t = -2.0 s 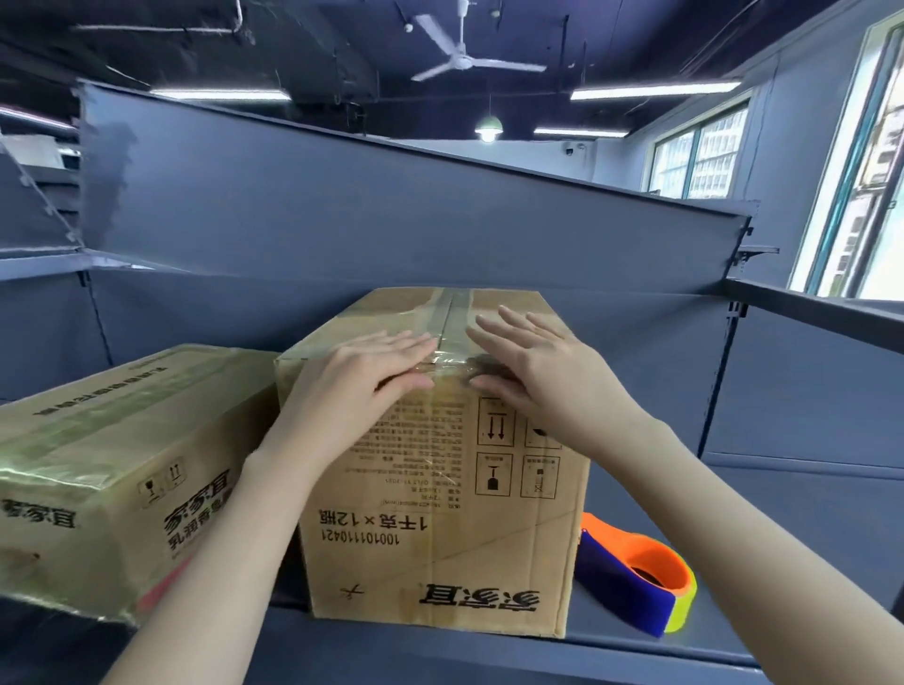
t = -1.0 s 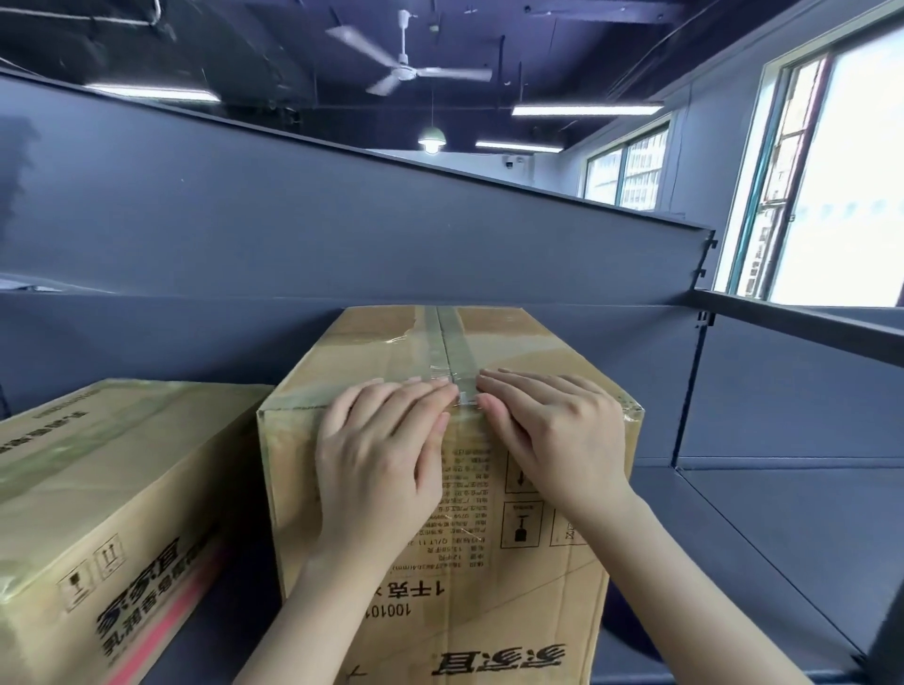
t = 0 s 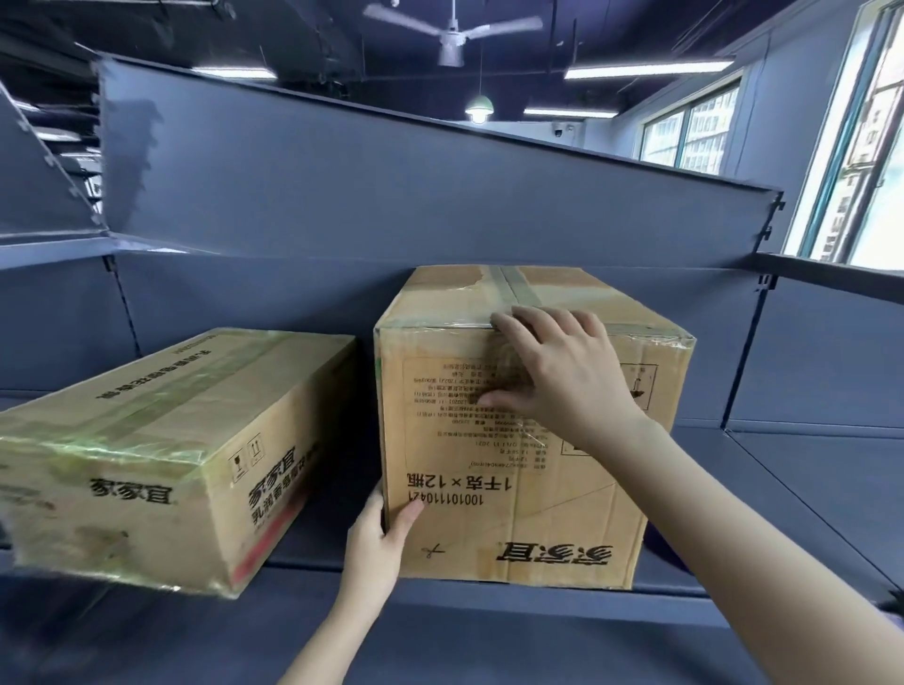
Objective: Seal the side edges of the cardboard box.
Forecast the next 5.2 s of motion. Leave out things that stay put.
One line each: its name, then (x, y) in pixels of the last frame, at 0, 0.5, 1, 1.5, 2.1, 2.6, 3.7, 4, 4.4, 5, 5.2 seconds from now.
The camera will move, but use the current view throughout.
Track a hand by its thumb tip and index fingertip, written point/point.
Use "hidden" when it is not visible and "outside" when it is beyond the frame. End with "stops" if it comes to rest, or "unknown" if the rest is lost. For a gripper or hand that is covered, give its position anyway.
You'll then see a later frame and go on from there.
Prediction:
large brown cardboard box: (525, 424) (510, 443) (524, 434) (493, 430) (520, 416) (512, 387) (486, 418) (488, 427) (475, 423) (498, 430) (498, 431)
left hand: (423, 503)/(413, 480) (398, 461)/(383, 427) (384, 397)/(366, 367) (434, 362)/(389, 302) (396, 353)/(378, 332) (517, 251)/(494, 188) (573, 330)/(553, 261) (572, 342)/(554, 275) (561, 358)/(548, 290) (605, 389)/(599, 322) (602, 391)/(598, 321)
right hand: (478, 404)/(502, 322) (462, 406)/(493, 327) (489, 354)/(538, 282) (576, 374)/(636, 336) (644, 407)/(667, 402) (620, 498)/(633, 486) (557, 535)/(533, 546) (560, 547)/(537, 546) (529, 548)/(507, 562) (543, 553)/(532, 573) (550, 549)/(535, 570)

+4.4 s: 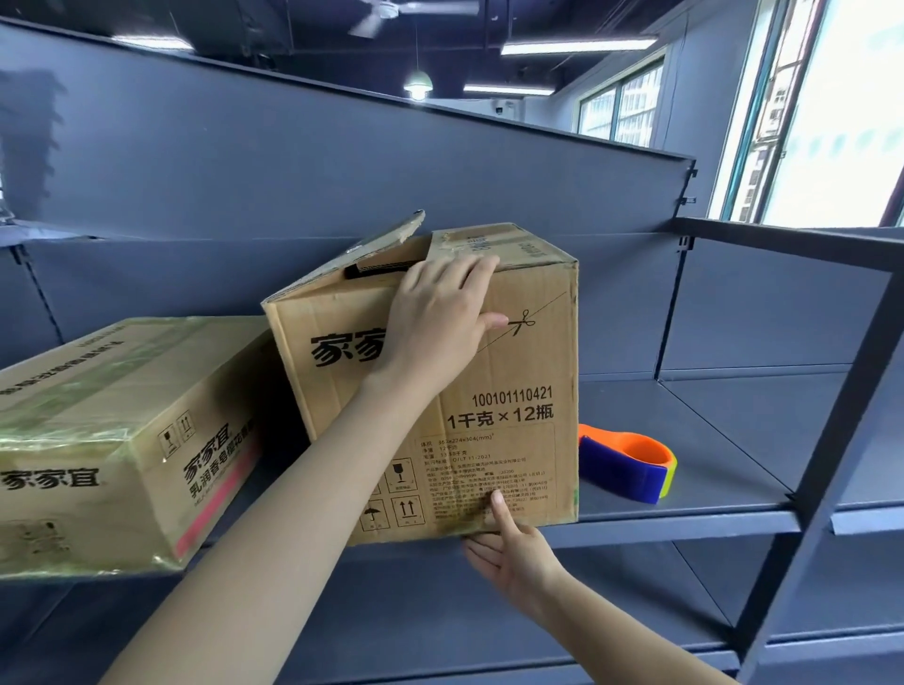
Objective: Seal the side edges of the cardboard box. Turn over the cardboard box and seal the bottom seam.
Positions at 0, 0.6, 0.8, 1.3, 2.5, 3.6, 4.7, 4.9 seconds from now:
large brown cardboard box: (431, 384) (452, 388) (452, 390) (452, 392) (472, 392) (472, 392) (472, 392) (473, 400)
orange and blue tape dispenser: (624, 463) (624, 463) (624, 463) (624, 463) (659, 436) (689, 401) (434, 237) (466, 243)
left hand: (503, 314)/(488, 252) (543, 339)/(535, 279) (541, 340)/(534, 278) (597, 369)/(617, 331) (633, 431)/(638, 435) (627, 310)/(628, 318) (416, 303)/(393, 297) (411, 302)/(360, 280)
right hand: (488, 493)/(469, 510) (501, 495)/(493, 514) (507, 491)/(495, 513) (604, 475)/(601, 475) (598, 448)/(623, 412) (663, 418)/(648, 380) (425, 257)/(430, 195) (443, 268)/(460, 194)

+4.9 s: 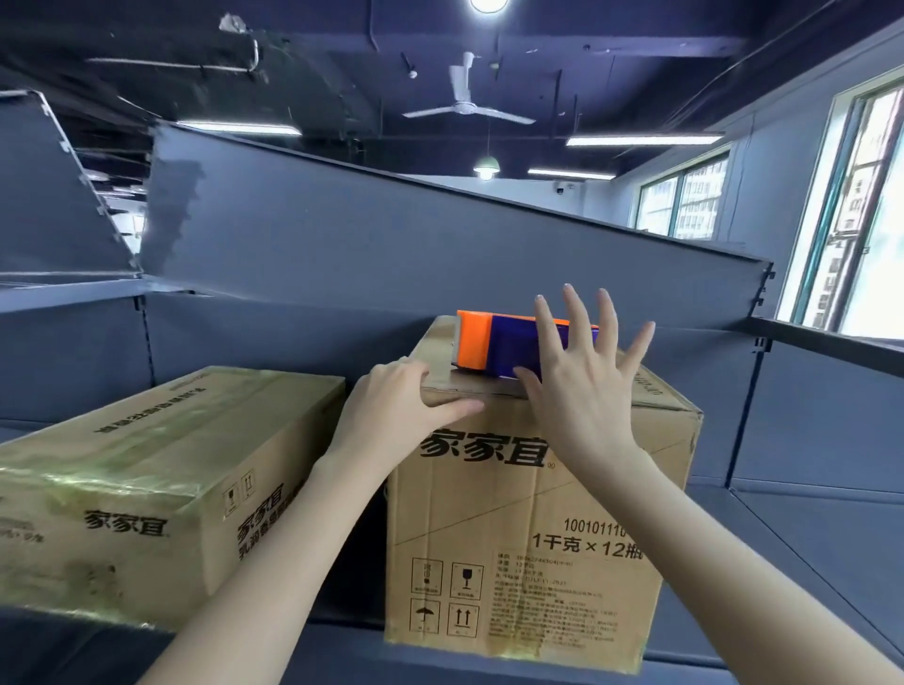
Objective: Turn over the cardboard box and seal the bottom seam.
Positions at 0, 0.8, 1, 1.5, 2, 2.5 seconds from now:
large brown cardboard box: (534, 501) (536, 520) (528, 515) (515, 490) (537, 479) (537, 479)
orange and blue tape dispenser: (520, 345) (520, 345) (520, 345) (520, 345) (668, 344) (652, 341)
left hand: (484, 396)/(435, 365) (423, 381)/(457, 369) (455, 374)/(469, 383) (546, 397)/(534, 377) (652, 348)/(626, 341) (588, 327)/(588, 344)
right hand: (517, 363)/(540, 296) (439, 435)/(509, 358) (492, 450)/(514, 423) (622, 406)/(628, 393) (702, 345)/(687, 317) (639, 321)/(637, 329)

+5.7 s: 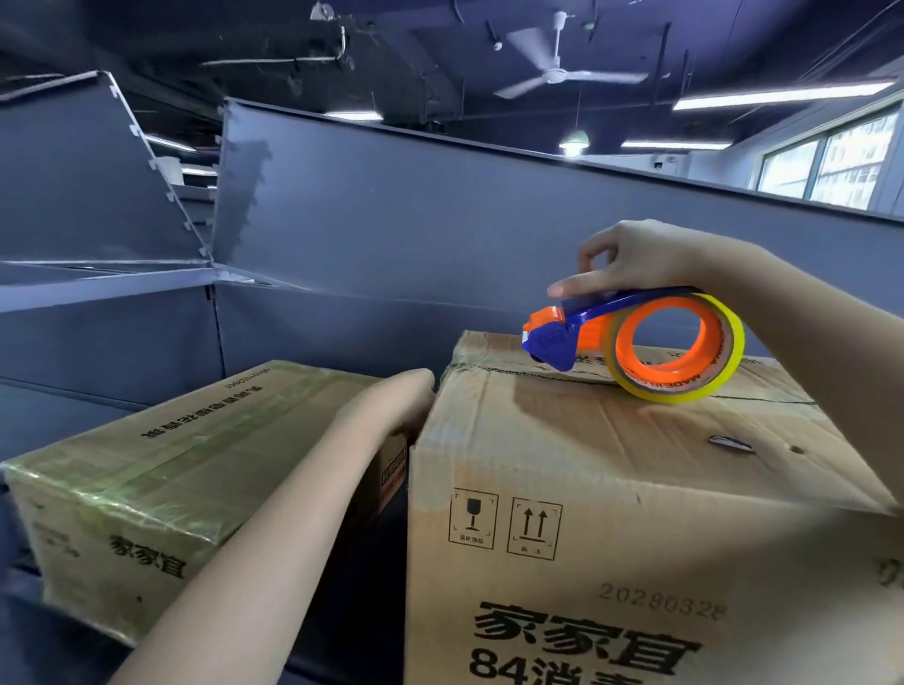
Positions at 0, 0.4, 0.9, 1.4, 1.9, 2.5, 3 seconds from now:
orange and blue tape dispenser: (636, 342) (640, 338) (617, 342) (663, 336) (801, 351) (772, 351) (794, 354)
left hand: (428, 410)/(429, 416) (431, 355)/(456, 337) (623, 401)/(533, 383) (615, 415)/(528, 355) (707, 416)/(592, 400) (723, 425)/(630, 366) (711, 441)/(611, 373)
right hand: (544, 285)/(594, 295) (576, 243)/(635, 300) (630, 288)/(622, 289) (689, 281)/(613, 277) (818, 297)/(730, 288) (793, 292)/(709, 291) (838, 293)/(741, 296)

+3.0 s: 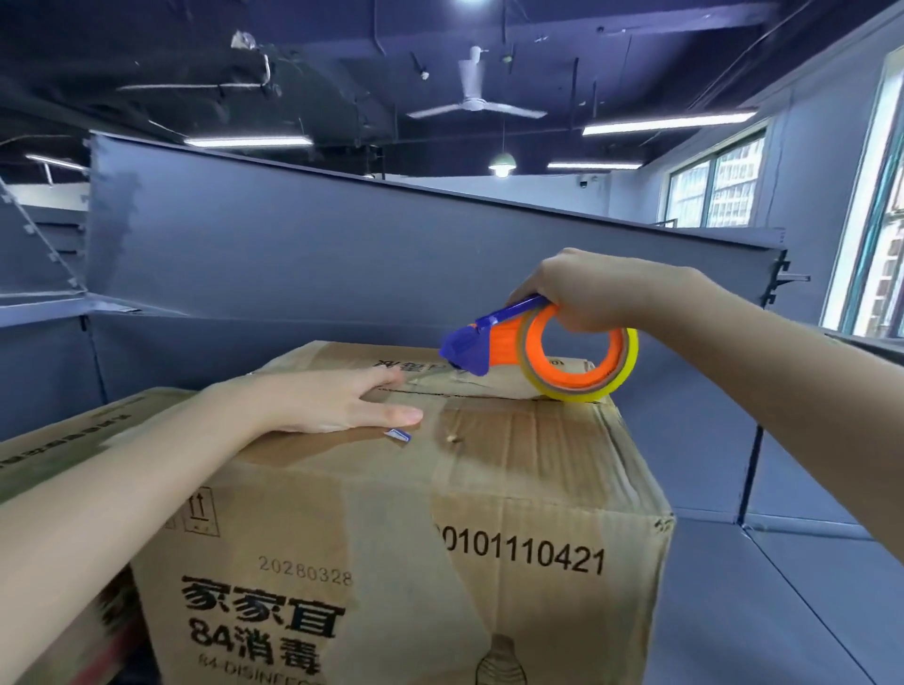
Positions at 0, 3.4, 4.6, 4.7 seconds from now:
orange and blue tape dispenser: (541, 347) (705, 491) (735, 444) (746, 407)
left hand: (422, 421)/(411, 375) (590, 445)/(569, 431) (638, 455)/(587, 446) (665, 445)/(601, 459)
right hand: (561, 297)/(503, 303) (706, 434)/(634, 411) (767, 422)/(749, 393) (760, 393)/(766, 359)

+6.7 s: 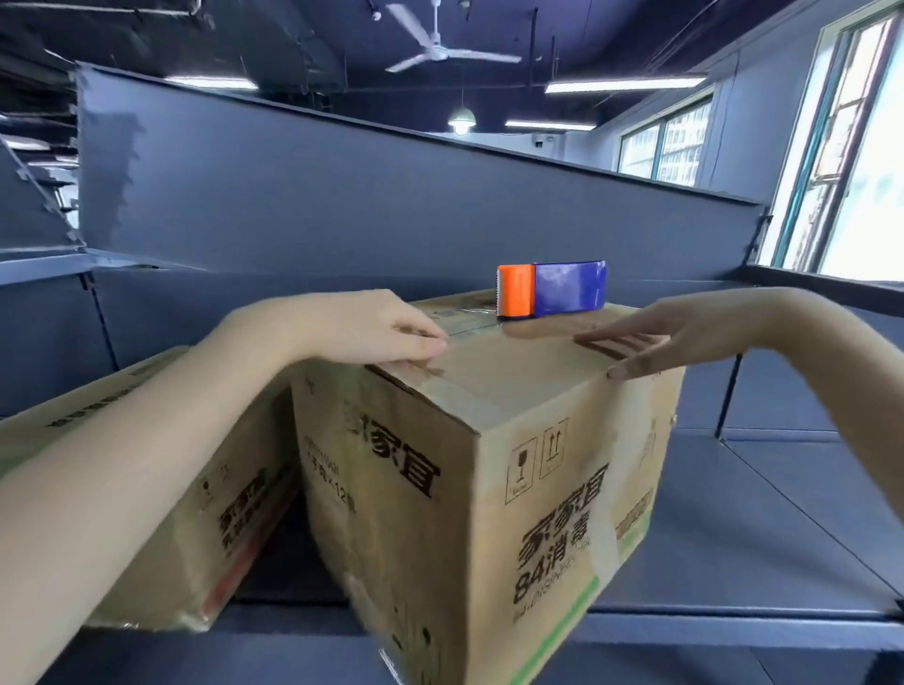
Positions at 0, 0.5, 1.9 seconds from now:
large brown cardboard box: (487, 459) (490, 467) (536, 405)
orange and blue tape dispenser: (551, 288) (551, 288) (500, 276)
left hand: (455, 338)/(453, 348) (450, 337)/(477, 335) (482, 284)/(474, 286)
right hand: (602, 380)/(559, 343) (421, 442)/(459, 437) (519, 270)/(509, 267)

